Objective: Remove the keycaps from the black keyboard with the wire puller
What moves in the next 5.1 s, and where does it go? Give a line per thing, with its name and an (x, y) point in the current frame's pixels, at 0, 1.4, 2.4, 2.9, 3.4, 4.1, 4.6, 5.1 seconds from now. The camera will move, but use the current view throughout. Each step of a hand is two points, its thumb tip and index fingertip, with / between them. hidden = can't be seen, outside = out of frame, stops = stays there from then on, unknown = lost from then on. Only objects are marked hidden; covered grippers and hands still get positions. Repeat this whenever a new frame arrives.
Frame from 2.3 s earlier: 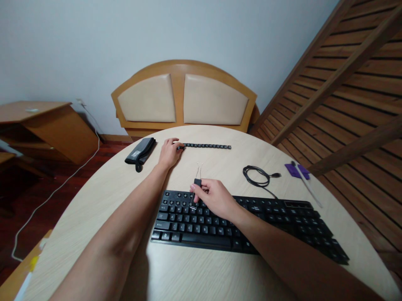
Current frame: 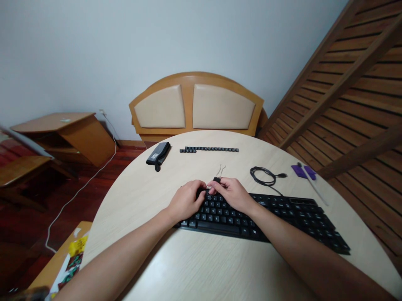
wire keycap puller with black grip: (217, 181) (211, 188) (212, 186) (213, 184) (216, 182) (218, 180) stops
left hand: (205, 192)/(207, 189) (203, 192)/(205, 193) (203, 191)/(206, 193) (208, 201)/(209, 196) (209, 199)/(209, 196) (209, 198)/(211, 194) (209, 198)/(210, 194) (210, 200)/(215, 196)
right hand: (210, 183)/(207, 188) (205, 193)/(206, 196) (207, 189)/(216, 198) (208, 188)/(210, 195) (210, 185)/(208, 191) (211, 182)/(211, 193) (211, 181)/(211, 185) (211, 183)/(212, 189)

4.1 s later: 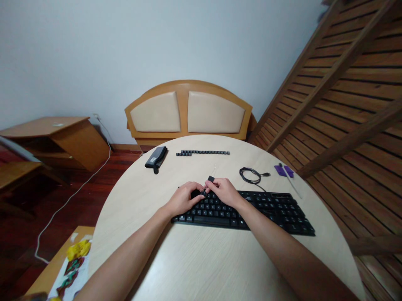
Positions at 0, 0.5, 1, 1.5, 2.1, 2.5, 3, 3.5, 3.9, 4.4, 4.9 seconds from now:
wire keycap puller with black grip: (211, 180) (211, 179) (211, 179) (211, 178) (210, 179) (210, 180) (210, 179) (210, 179) (208, 180) (202, 180) (203, 178)
black keycap: (205, 193) (205, 192) (207, 194) (197, 174) (196, 157) (193, 154) stops
left hand: (203, 196)/(205, 192) (204, 196)/(204, 192) (204, 197)/(208, 194) (195, 178)/(198, 171) (196, 160)/(198, 157) (193, 155)/(194, 153) (193, 155)/(194, 153) (194, 160)/(197, 154) (207, 178)/(211, 183) (201, 177)/(202, 179) (205, 183)/(205, 174)

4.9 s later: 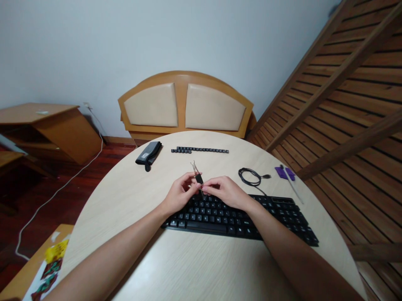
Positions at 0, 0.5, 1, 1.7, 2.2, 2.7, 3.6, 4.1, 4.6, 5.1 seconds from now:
wire keycap puller with black grip: (199, 179) (199, 182) (199, 180) (202, 187) (202, 187) (198, 181) (195, 180) stops
black keycap: hidden hidden hidden hidden hidden (203, 194) (204, 191) (205, 189) (206, 186) (207, 186)
left hand: (201, 185)/(202, 175) (201, 184)/(201, 184) (201, 184)/(199, 182) (203, 191)/(204, 191) (203, 192)/(199, 196) (202, 185)/(197, 188) (200, 184)/(196, 187) (201, 185)/(197, 187) (200, 182)/(199, 185) (202, 183)/(202, 186)
right hand: (203, 188)/(201, 195) (204, 189)/(202, 193) (206, 191)/(204, 193) (208, 201)/(204, 199) (205, 202)/(205, 200) (204, 199)/(204, 198) (204, 195)/(203, 191) (203, 193)/(204, 190) (205, 191)/(204, 186) (206, 190)/(206, 185)

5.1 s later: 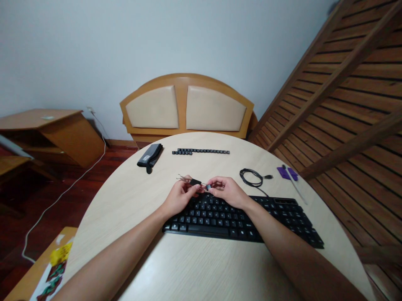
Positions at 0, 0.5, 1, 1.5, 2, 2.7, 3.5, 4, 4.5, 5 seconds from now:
black keycap: (208, 187) (207, 186) (207, 185) (209, 182) (202, 162) (194, 153) stops
right hand: (207, 191)/(207, 186) (207, 192)/(206, 185) (207, 189)/(202, 183) (209, 181)/(207, 180) (203, 161)/(201, 162) (196, 153)/(195, 153) (197, 155)/(196, 151) (213, 199)/(210, 196) (213, 202)/(210, 198) (215, 200)/(212, 200)

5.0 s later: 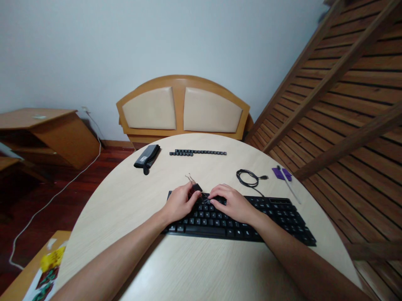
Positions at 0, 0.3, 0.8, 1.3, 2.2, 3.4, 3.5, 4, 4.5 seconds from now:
wire keycap puller with black grip: (197, 188) (201, 190) (206, 192) (203, 189) (199, 185) (194, 187) stops
black keycap: hidden hidden hidden (210, 201) (207, 198) (198, 154) stops
left hand: (199, 192)/(198, 194) (203, 194)/(201, 198) (206, 196)/(203, 202) (205, 193)/(205, 198) (203, 190)/(201, 196) (196, 191)/(195, 196) stops
right hand: (212, 201)/(209, 201) (212, 202)/(209, 201) (211, 204)/(211, 203) (211, 204)/(209, 200) (210, 204)/(207, 197) (198, 156)/(197, 155) stops

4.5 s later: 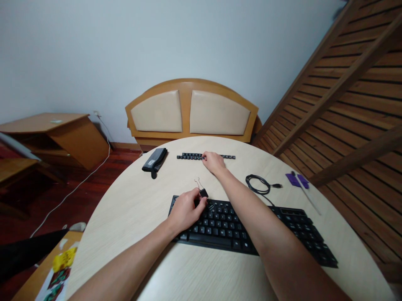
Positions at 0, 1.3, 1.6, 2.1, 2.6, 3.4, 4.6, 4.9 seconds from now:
wire keycap puller with black grip: (203, 193) (210, 194) (210, 192) (213, 197) (216, 200) (212, 195) (209, 193) (209, 193)
black keycap: hidden hidden hidden hidden hidden (219, 210) (220, 174) (213, 164)
left hand: (205, 198)/(204, 203) (214, 199)/(212, 204) (213, 197)/(212, 203) (216, 202)/(213, 208) (217, 204)/(212, 211) (215, 200)/(213, 206) (212, 197)/(210, 203) (212, 197)/(210, 203)
right hand: (205, 159)/(202, 157) (223, 215)/(221, 208) (224, 214)/(221, 208) (223, 214)/(221, 209) (220, 213)/(220, 210) (222, 214)/(220, 206) (222, 178)/(220, 174) (216, 166)/(213, 163)

